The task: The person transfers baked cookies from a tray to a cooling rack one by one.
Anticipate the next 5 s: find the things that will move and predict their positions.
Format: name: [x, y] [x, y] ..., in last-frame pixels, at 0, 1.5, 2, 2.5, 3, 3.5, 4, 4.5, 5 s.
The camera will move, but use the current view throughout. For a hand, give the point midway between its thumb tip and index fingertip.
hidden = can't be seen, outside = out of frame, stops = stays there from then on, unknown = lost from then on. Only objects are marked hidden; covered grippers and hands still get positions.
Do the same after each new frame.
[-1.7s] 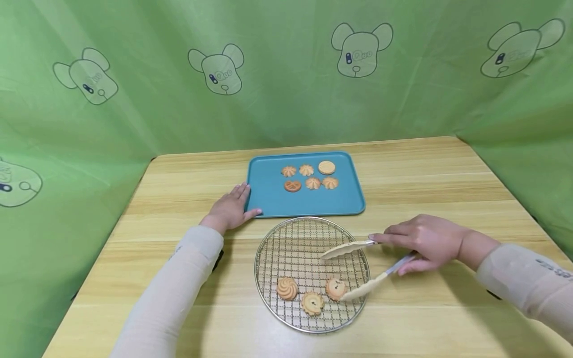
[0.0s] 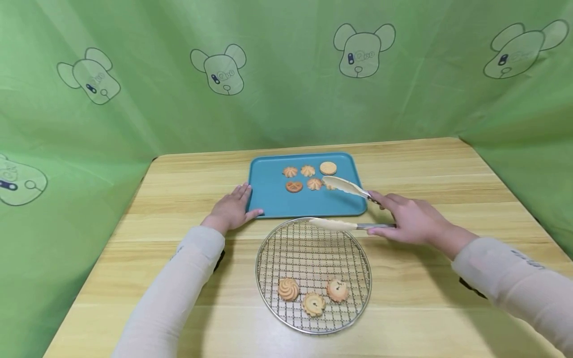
cream-tipped metal tongs: [357, 209] [359, 194] [359, 192] [360, 193] [358, 191] [349, 195] [340, 209] [332, 224] [323, 237]
golden star-shaped cookie: [331, 186] [331, 186] [333, 182] [333, 182] [329, 179] [315, 184] [303, 201] [292, 219] [284, 238]
right hand: [381, 210] [380, 194] [379, 193] [381, 195] [381, 193] [374, 198] [364, 213] [356, 226] [347, 238]

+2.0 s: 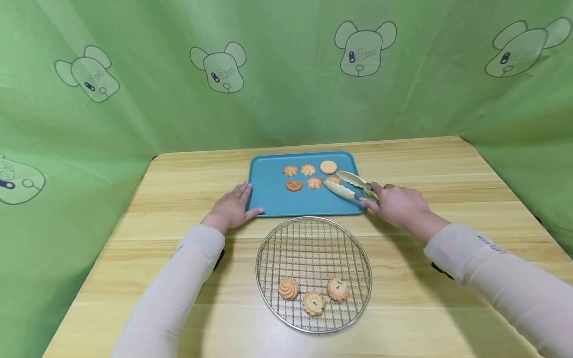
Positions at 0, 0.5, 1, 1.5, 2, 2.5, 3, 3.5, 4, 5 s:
cream-tipped metal tongs: [359, 191] [360, 192] [358, 190] [349, 194] [340, 208] [332, 223] [323, 236] [317, 248] [314, 253] [321, 231]
golden star-shaped cookie: [333, 181] [334, 181] [329, 178] [315, 184] [303, 200] [293, 219] [284, 238] [278, 253] [277, 260] [277, 261]
right hand: [379, 192] [382, 194] [382, 192] [375, 197] [365, 212] [356, 225] [348, 238] [341, 246] [338, 250] [345, 230]

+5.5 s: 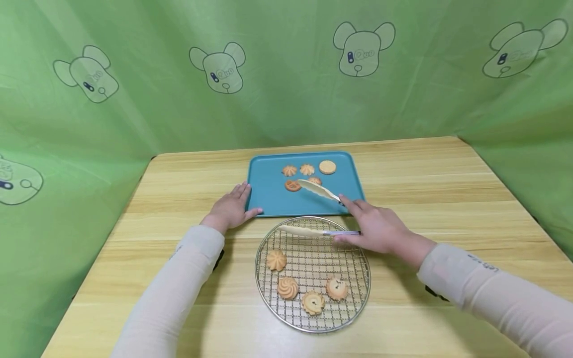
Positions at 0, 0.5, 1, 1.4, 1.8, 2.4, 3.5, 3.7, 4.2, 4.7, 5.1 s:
cream-tipped metal tongs: [326, 213] [333, 198] [337, 196] [338, 193] [336, 191] [337, 191] [341, 194] [341, 199] [344, 216] [346, 233] [345, 246]
orange star-shaped cookie: [315, 181] [315, 181] [315, 181] [315, 181] [315, 181] [315, 182] [312, 183] [307, 191] [306, 212] [307, 235] [307, 252]
right hand: [351, 215] [360, 202] [361, 196] [361, 194] [358, 192] [357, 192] [365, 197] [366, 203] [368, 218] [371, 233] [371, 242]

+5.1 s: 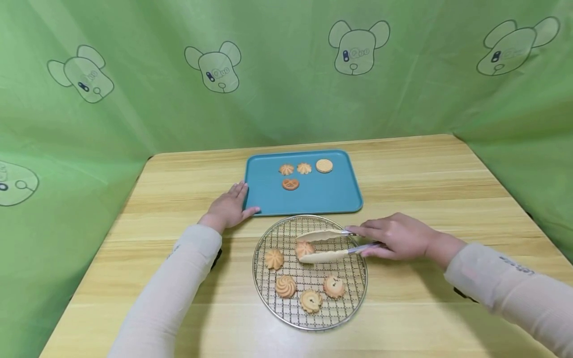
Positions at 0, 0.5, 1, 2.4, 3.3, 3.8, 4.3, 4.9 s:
cream-tipped metal tongs: [342, 244] [340, 254] [340, 256] [332, 225] [319, 197] [318, 194] [315, 192] [313, 191]
orange star-shaped cookie: [304, 251] [304, 265] [305, 269] stops
right hand: [367, 240] [365, 249] [363, 249] [355, 223] [344, 197] [340, 193] [336, 192] [334, 192]

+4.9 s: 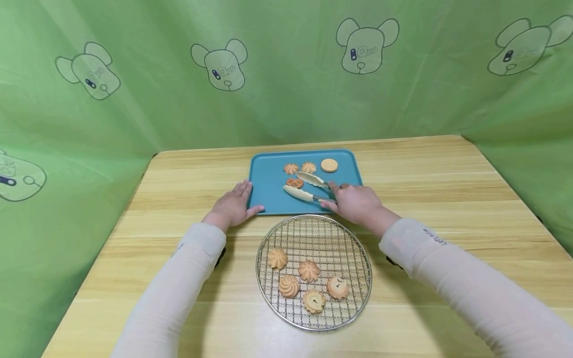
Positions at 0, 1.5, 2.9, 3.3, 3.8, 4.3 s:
cream-tipped metal tongs: [318, 191] [325, 195] [328, 197] [342, 203] [357, 219] [367, 235]
brown pretzel-shaped cookie: [295, 183] [297, 189] [298, 192] [306, 199] [320, 218] [328, 239]
right hand: [339, 192] [347, 197] [352, 200] [368, 205] [386, 220] [396, 234]

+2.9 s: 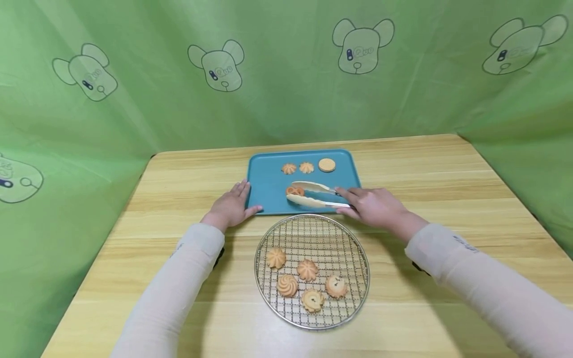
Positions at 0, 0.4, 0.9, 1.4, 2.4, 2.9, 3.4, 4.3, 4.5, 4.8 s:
cream-tipped metal tongs: [326, 197] [339, 202] [354, 218] [364, 234] [372, 246] [372, 242] [367, 226] [354, 198] [352, 193] [352, 188]
brown pretzel-shaped cookie: [295, 192] [304, 198] [317, 218] [326, 238] [337, 257] stops
right hand: [350, 199] [365, 204] [383, 219] [393, 232] [402, 241] [401, 236] [392, 224] [378, 200] [377, 196] [375, 190]

